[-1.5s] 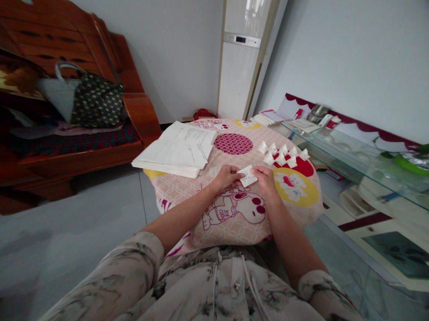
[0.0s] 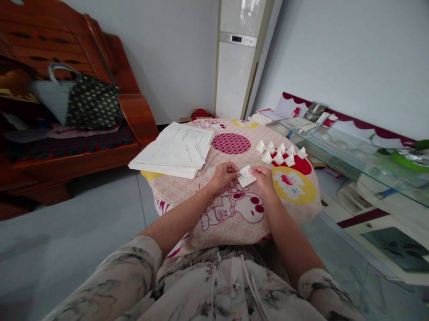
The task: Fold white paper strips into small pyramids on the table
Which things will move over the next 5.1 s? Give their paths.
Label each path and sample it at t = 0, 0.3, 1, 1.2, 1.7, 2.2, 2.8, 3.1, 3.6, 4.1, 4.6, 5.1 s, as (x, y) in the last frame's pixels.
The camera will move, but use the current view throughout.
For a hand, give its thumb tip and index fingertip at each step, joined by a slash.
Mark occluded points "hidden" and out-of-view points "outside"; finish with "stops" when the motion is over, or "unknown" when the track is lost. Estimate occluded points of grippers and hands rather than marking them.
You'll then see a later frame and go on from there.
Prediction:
small folded white paper: (246, 177) (245, 178) (243, 179) (242, 180) (240, 177) (240, 177) (240, 176) (240, 177) (243, 178) (245, 176) (245, 174) (237, 165)
left hand: (243, 176)/(237, 173) (239, 175)/(236, 175) (243, 179)/(240, 179) (243, 179)/(241, 181) (242, 177)/(241, 180) (242, 178)/(241, 180) (242, 176)/(241, 177) (242, 178)/(243, 180) (238, 179)/(238, 181) (239, 176)/(237, 179) (232, 171)/(233, 171) (238, 166)/(235, 169)
right hand: (250, 169)/(249, 171) (248, 171)/(247, 172) (244, 172)/(243, 174) (243, 172)/(242, 174) (244, 173)/(244, 178) (244, 178)/(244, 181) (249, 170)/(248, 176) (241, 178)/(243, 181) (245, 177)/(246, 180) (247, 176)/(247, 178) (248, 172)/(248, 175) (236, 174)/(235, 169)

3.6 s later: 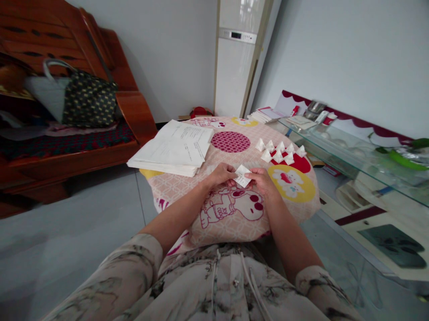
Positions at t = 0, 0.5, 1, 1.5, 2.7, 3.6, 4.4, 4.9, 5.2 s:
small folded white paper: (243, 176) (245, 174) (244, 172) (237, 163) (235, 177) stops
left hand: (237, 177)/(237, 179) (238, 174)/(236, 177) (231, 169)/(232, 169) (238, 164)/(234, 167) (228, 181)/(233, 179) (227, 176)/(225, 179) (225, 176)/(226, 175) (230, 175)/(229, 175) (230, 176)/(228, 176)
right hand: (244, 175)/(245, 178) (246, 174)/(246, 176) (247, 170)/(248, 173) (235, 172)/(234, 167) (240, 181)/(235, 183) (241, 175)/(237, 172) stops

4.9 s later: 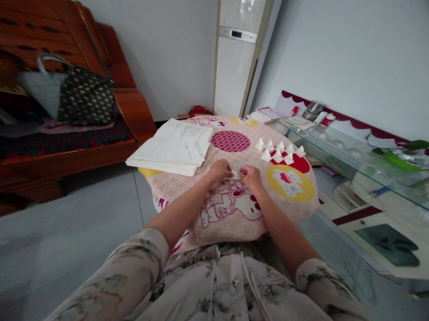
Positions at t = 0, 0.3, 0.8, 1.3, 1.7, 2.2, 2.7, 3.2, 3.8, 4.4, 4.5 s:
small folded white paper: (235, 175) (235, 176) (237, 169) (237, 170) (237, 170) (239, 171) (240, 171) (241, 169) (244, 168) (240, 170) (239, 170)
left hand: (230, 175)/(229, 174) (230, 176)/(228, 176) (236, 170)/(228, 172) (238, 171)/(227, 172) (239, 170)/(230, 170) (240, 171)/(233, 171) (241, 175)/(236, 177) (240, 177)/(239, 178) (236, 175)/(235, 175) (244, 176)/(239, 177) (244, 175)/(238, 177)
right hand: (240, 175)/(237, 173) (240, 175)/(237, 174) (246, 163)/(244, 173) (244, 165)/(244, 174) (242, 167)/(242, 173) (244, 166)/(242, 173) (240, 172)/(242, 177) (240, 171)/(242, 175) (244, 170)/(247, 175) (241, 173)/(243, 179) (241, 173)/(243, 178)

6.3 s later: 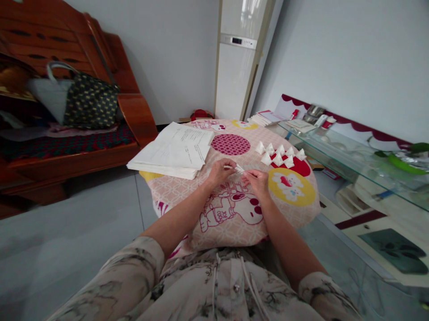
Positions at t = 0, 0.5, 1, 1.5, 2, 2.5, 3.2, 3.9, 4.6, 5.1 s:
left hand: (235, 170)/(235, 168) (235, 164)/(235, 166) (235, 163)/(234, 165) (233, 171)/(235, 166) (229, 174)/(236, 167) (233, 178)/(239, 165) (230, 177)/(239, 165) (241, 165)/(243, 170) (244, 173)/(242, 173) (243, 173)/(241, 170)

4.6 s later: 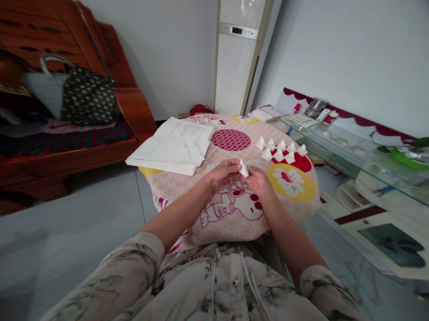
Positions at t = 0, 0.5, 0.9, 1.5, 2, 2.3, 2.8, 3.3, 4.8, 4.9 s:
small folded white paper: (244, 169) (241, 170) (239, 175) (240, 174) (241, 175) (240, 175) (241, 176) (239, 178) stops
right hand: (246, 166)/(245, 169) (243, 168)/(242, 171) (241, 172)/(240, 174) (243, 171)/(244, 172) (243, 170)/(245, 172) (243, 171)/(245, 172) (243, 171)/(244, 172) (242, 172)/(243, 173) (240, 171)/(243, 178) (239, 172)/(241, 177)

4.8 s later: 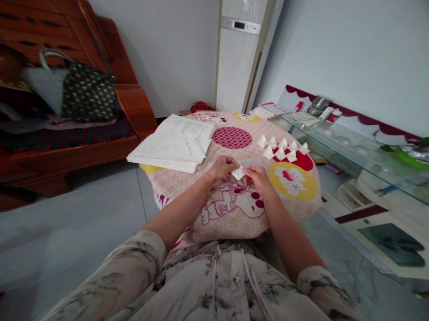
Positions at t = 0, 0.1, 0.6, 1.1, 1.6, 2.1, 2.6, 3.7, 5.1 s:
small folded white paper: (238, 173) (238, 176) (241, 178) (244, 174) (246, 171) (246, 170) (241, 164) (238, 171) (237, 176)
left hand: (239, 167)/(236, 169) (240, 168)/(237, 171) (242, 172)/(237, 175) (245, 169)/(235, 174) (243, 164)/(235, 173) (247, 170)/(245, 171) (243, 166)/(238, 169) stops
right hand: (241, 169)/(245, 176) (240, 170)/(242, 175) (241, 169)/(243, 174) (245, 166)/(247, 172) (248, 164)/(250, 171) (245, 169)/(246, 174) (238, 170)/(239, 176) (237, 174)/(237, 180) (241, 171)/(243, 177)

